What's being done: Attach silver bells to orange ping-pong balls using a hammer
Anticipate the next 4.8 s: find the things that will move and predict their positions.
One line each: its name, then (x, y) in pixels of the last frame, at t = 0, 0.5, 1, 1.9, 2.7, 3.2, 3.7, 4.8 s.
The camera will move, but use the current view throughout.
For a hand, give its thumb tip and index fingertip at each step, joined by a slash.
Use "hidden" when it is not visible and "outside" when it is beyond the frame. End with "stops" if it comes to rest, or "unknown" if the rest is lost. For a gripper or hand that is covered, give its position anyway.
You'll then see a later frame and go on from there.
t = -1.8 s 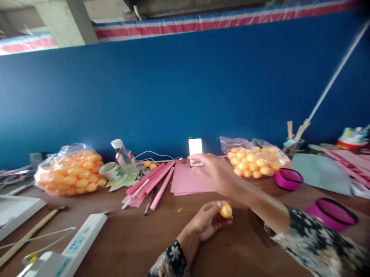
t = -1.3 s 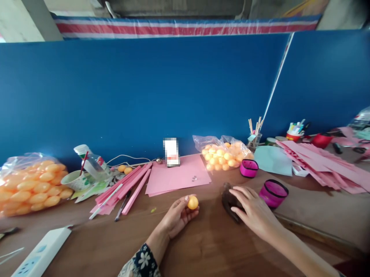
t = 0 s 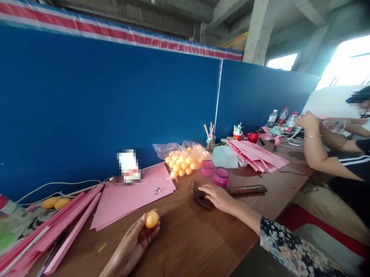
magenta cup with black rim: (221, 177) (219, 174) (208, 168) (164, 183) (160, 184) (160, 184) (160, 184) (173, 181)
bunch of small silver bells: hidden hidden (211, 170) hidden (160, 191) stops
right hand: (207, 195)/(198, 189) (217, 172)/(220, 156) (209, 174)/(210, 161) (172, 185)/(160, 179) (164, 186)/(153, 183) (166, 184)/(153, 181) (166, 184)/(155, 182) (176, 186)/(169, 172)

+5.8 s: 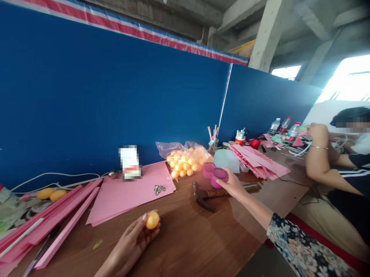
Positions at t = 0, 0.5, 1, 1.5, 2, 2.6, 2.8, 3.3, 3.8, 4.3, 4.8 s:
left hand: (149, 217)/(155, 211) (147, 216)/(156, 212) (146, 216)/(156, 212) (140, 214)/(147, 209) stops
right hand: (219, 179)/(221, 168) (196, 189)/(192, 181) (156, 195)/(157, 190) (149, 198)/(146, 191) (143, 207)/(143, 209) (159, 186)/(153, 185) (170, 181)/(167, 180) (167, 186)/(162, 182) (166, 187)/(162, 186) (168, 186)/(166, 187) (168, 186)/(165, 187)

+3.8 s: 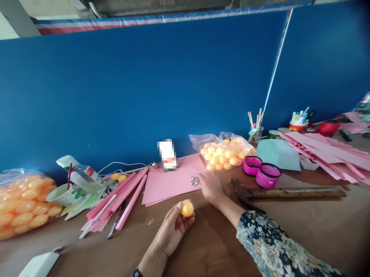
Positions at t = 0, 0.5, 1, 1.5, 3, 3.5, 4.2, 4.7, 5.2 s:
small silver bell: hidden hidden hidden hidden hidden (194, 196) (193, 200) (193, 200) (191, 204)
left hand: (182, 204)/(188, 198) (182, 205)/(188, 199) (181, 204)/(187, 199) (180, 204)/(186, 199) (182, 200)/(186, 201) (177, 204)/(182, 200) (178, 205)/(177, 194) (183, 207)/(182, 199) (185, 208)/(180, 197)
right hand: (202, 180)/(198, 178) (204, 179)/(202, 180) (205, 179)/(201, 180) (205, 179)/(201, 181) (205, 179)/(202, 181) (197, 198)/(195, 200) (197, 201)/(193, 201) (197, 201)/(194, 203) (194, 205)/(193, 209)

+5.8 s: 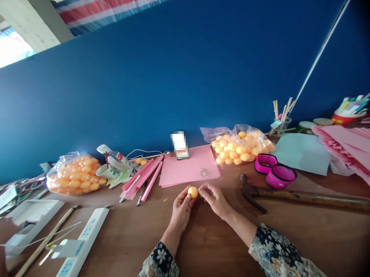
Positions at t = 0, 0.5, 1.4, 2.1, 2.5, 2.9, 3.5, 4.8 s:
left hand: (190, 194)/(190, 187) (197, 201)/(191, 189) (194, 197)/(192, 189) (194, 197)/(192, 192) (192, 196)/(192, 189) (192, 196)/(191, 188) (193, 196)/(189, 185) (189, 192)/(188, 184)

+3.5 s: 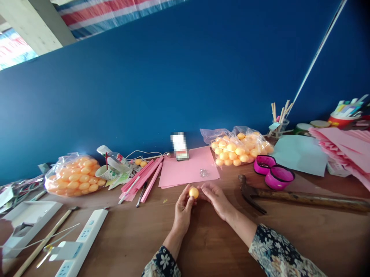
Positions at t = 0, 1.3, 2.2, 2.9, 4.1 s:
orange ping-pong ball: (194, 193) (192, 192) (194, 191) (187, 189) (194, 191)
left hand: (193, 197)/(189, 186) (189, 193)/(188, 185) (190, 193)/(191, 184) (184, 191)/(192, 191) (192, 194)/(191, 185)
right hand: (205, 188)/(203, 190) (201, 191)/(200, 193) (200, 192)/(200, 194) (202, 190)/(202, 191) (200, 194)/(200, 197)

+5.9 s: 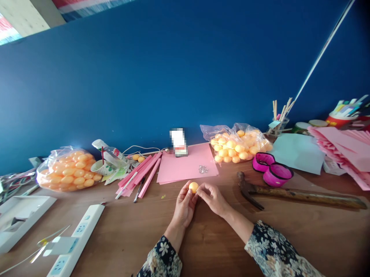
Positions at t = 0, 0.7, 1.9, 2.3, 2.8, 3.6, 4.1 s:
small silver bell: (197, 190) (197, 190) (194, 188) (191, 182) (190, 180) stops
left hand: (191, 190)/(190, 182) (192, 190)/(190, 182) (189, 189)/(190, 183) (187, 183)/(190, 179) stops
right hand: (199, 190)/(199, 194) (198, 190)/(199, 193) (202, 185)/(202, 188) (210, 170)/(207, 171) (210, 168)/(207, 170) (202, 179)/(201, 179) (203, 180)/(202, 182)

